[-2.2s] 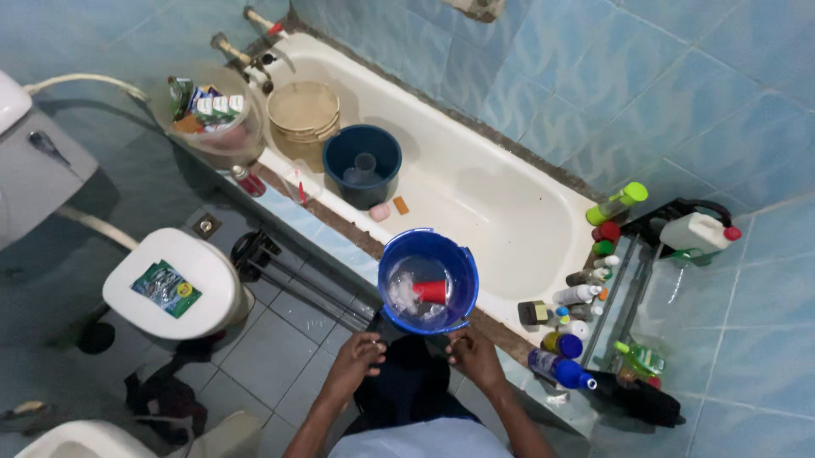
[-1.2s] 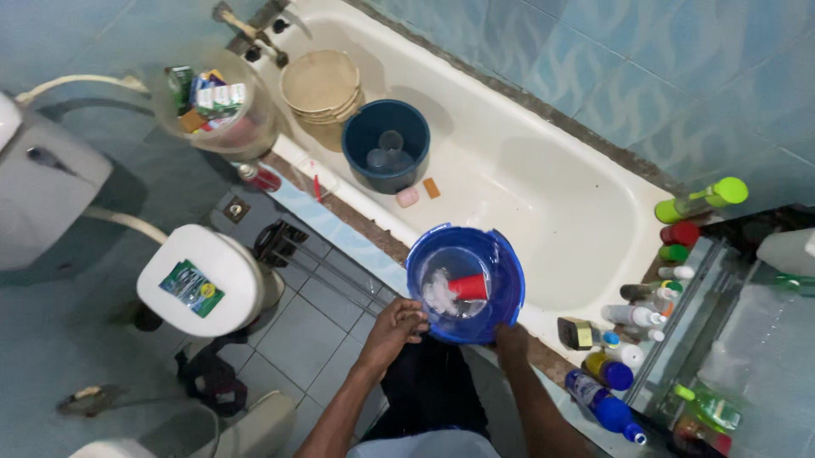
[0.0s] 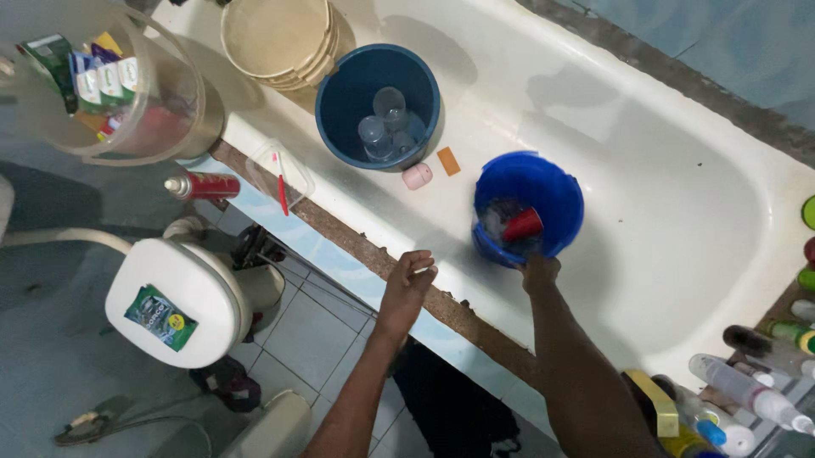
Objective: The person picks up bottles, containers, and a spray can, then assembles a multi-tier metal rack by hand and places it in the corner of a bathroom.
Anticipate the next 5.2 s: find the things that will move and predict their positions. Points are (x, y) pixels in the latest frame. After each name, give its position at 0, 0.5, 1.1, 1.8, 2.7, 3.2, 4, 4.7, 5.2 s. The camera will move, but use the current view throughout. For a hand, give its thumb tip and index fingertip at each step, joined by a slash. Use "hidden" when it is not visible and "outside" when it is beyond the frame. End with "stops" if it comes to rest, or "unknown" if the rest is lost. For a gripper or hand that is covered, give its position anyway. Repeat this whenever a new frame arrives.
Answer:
bright blue bucket with red cup: (527, 209) (487, 209) stops
red spray can: (205, 186) (205, 186) (205, 186) (198, 185) (413, 360) (517, 433) outside outside outside
left hand: (436, 270)/(431, 255) (361, 330)/(364, 316) (232, 344)/(230, 328) (152, 195)/(126, 174) outside/(319, 419) outside outside outside outside
right hand: (535, 241)/(536, 239) (476, 308)/(476, 303) (356, 325)/(350, 323) (253, 371)/(258, 365) outside outside outside outside outside

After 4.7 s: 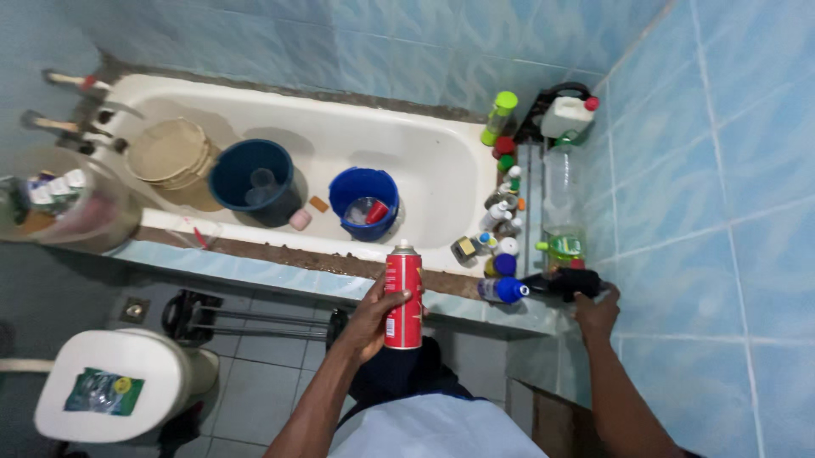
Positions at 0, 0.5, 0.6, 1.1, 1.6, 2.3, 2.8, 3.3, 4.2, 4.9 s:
red spray can: (404, 298) (395, 279) (392, 275) (400, 262) (381, 254) (344, 218) (348, 238) (349, 238) (359, 232) (350, 241)
black cloth: (579, 282) (579, 274) (581, 268) (411, 236) (377, 215) (357, 220) (342, 210) (334, 206) (374, 227) (359, 272)
left hand: (409, 295)/(409, 270) (392, 274)/(395, 257) (389, 271)/(390, 254) (384, 243)/(390, 217) (338, 221)/(366, 203) (316, 211)/(335, 185) (350, 230)/(327, 186) (378, 254)/(333, 195) (338, 211)/(365, 211) (338, 223)/(354, 224)
right hand: (572, 291)/(606, 281) (590, 276)/(593, 278) (594, 270)/(594, 271) (401, 247)/(400, 229) (379, 228)/(363, 207) (366, 228)/(371, 213) (352, 216)/(355, 191) (360, 223)/(343, 199) (384, 232)/(381, 212) (369, 286)/(364, 267)

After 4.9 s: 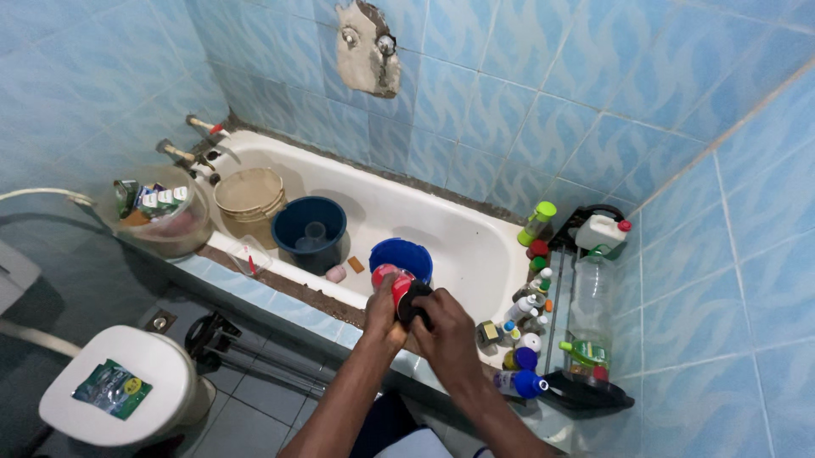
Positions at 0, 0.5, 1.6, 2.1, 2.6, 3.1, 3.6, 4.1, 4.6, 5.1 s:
red spray can: (397, 290) (399, 287) (420, 295) (418, 312) (424, 310) (438, 339) (455, 358) (453, 360) (444, 350) (433, 364)
black cloth: (415, 303) (446, 313) (399, 321) (432, 310) (467, 295) (596, 377) (620, 395) (614, 391) (610, 385) (600, 375)
left hand: (392, 272)/(403, 278) (396, 271)/(394, 268) (391, 274)/(422, 281) (411, 291)/(430, 288) (434, 296)/(444, 294) (464, 320)/(461, 321) (487, 336)/(480, 336) (486, 336)/(479, 337) (469, 327)/(465, 329) (448, 345)/(445, 326)
right hand: (414, 322)/(415, 305) (448, 317)/(449, 305) (416, 335)/(409, 317) (433, 322)/(434, 308) (457, 311)/(460, 300) (594, 379)/(603, 377) (612, 408)/(642, 402) (600, 403)/(611, 382) (599, 393)/(628, 376) (472, 347)/(485, 327)

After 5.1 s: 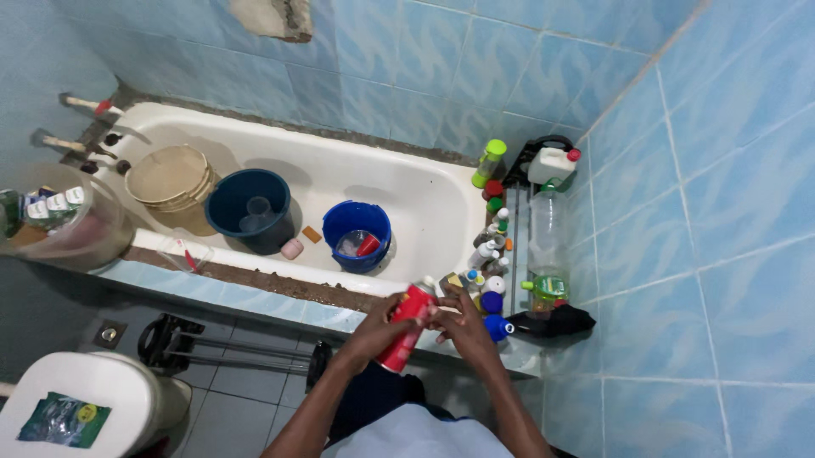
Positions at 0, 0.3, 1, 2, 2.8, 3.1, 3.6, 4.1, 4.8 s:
red spray can: (405, 328) (401, 331) (465, 183) hidden (474, 150) stops
clear bucket of soap packets: (61, 219) (61, 219) (61, 219) (61, 219) (61, 219) (61, 219) (61, 219) (50, 210) (35, 205)
left hand: (412, 319)/(407, 296) (400, 315)/(402, 303) (416, 179)/(411, 178) (429, 131)/(425, 131) (315, 205)/(315, 207) (242, 231)/(248, 232) (117, 245)/(122, 241) (3, 207)/(11, 213) outside
right hand: (439, 312)/(449, 287) (413, 310)/(416, 285) (466, 158)/(478, 144) (463, 134)/(466, 122) (399, 228)/(392, 222) (322, 240)/(321, 239) (171, 223)/(173, 229) (118, 227)/(111, 225) (115, 223)/(111, 224)

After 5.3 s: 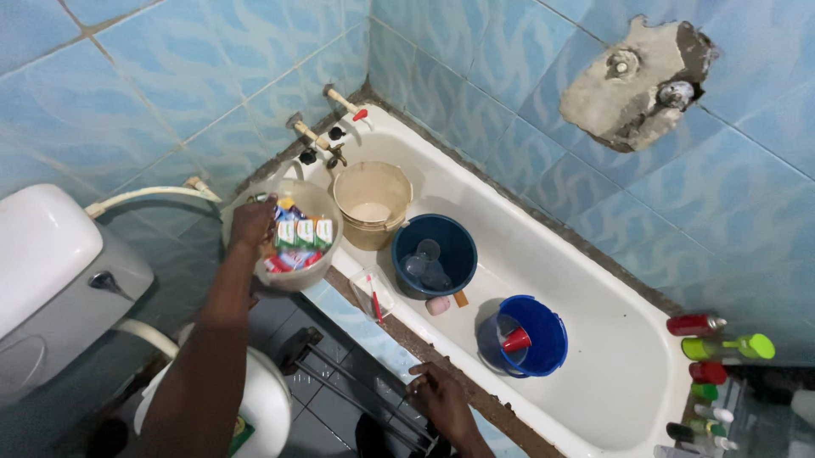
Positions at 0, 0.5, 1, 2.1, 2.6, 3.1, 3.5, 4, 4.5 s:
clear bucket of soap packets: (284, 235) (325, 351) (479, 439) outside stops
left hand: (274, 200)/(275, 221) (352, 334)/(349, 356) outside outside outside outside outside outside outside
right hand: (420, 386)/(411, 378) (437, 420)/(429, 416) outside outside outside outside outside outside outside

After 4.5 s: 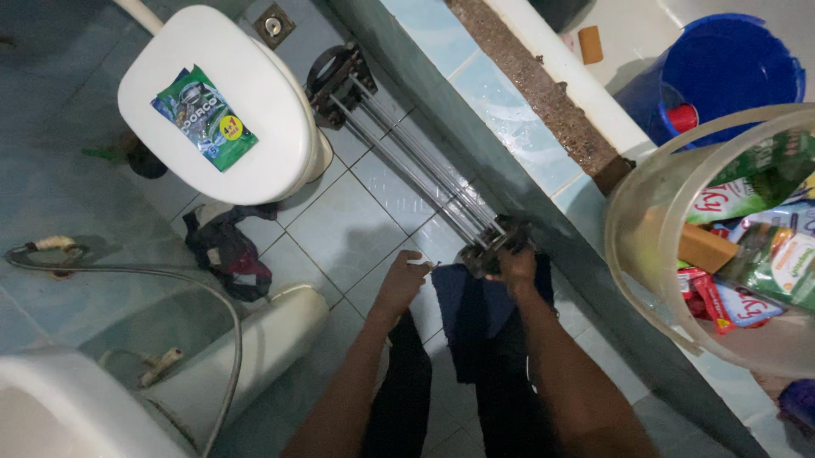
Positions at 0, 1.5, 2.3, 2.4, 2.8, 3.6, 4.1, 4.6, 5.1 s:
metal rod rack with black ends: (418, 163) (457, 257) (783, 290) outside (814, 240) (763, 222) (752, 222) (750, 229) (722, 217)
left hand: (431, 263)/(423, 255) (349, 146)/(337, 117) (681, 178)/(605, 92) (707, 175)/(645, 96) (756, 186)/(730, 119) (671, 150)/(657, 90) (659, 153)/(616, 114) outside outside
right hand: (498, 248)/(503, 241) (608, 386)/(612, 388) outside outside outside outside outside outside outside

